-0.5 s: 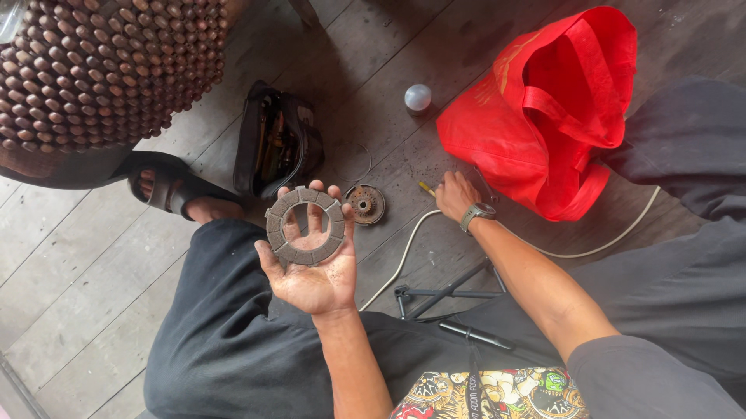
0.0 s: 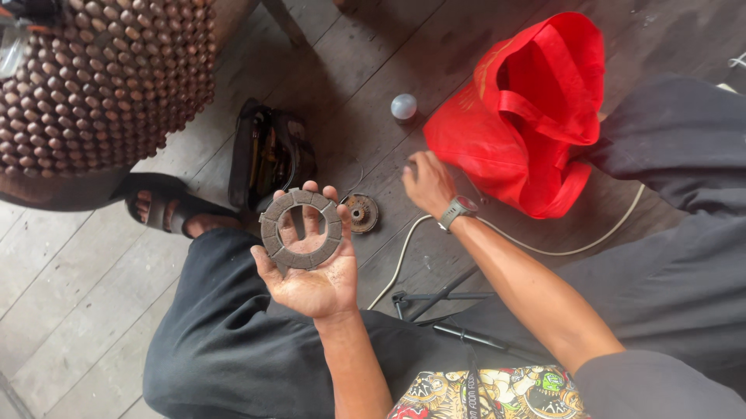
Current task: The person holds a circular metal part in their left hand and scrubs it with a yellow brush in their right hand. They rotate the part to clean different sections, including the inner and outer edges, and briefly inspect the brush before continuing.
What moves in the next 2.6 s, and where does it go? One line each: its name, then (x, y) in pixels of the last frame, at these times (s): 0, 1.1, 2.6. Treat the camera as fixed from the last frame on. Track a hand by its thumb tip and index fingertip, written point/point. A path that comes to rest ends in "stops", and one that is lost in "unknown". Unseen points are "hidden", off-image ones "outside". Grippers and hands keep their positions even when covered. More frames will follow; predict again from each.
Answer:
circular metal clutch plate: (301, 229) (341, 216) (387, 235)
left hand: (253, 248)/(278, 197) (291, 226)/(324, 176) (350, 230)/(382, 201)
right hand: (408, 170)/(411, 159) (413, 155)/(433, 126) (421, 137)/(418, 117)

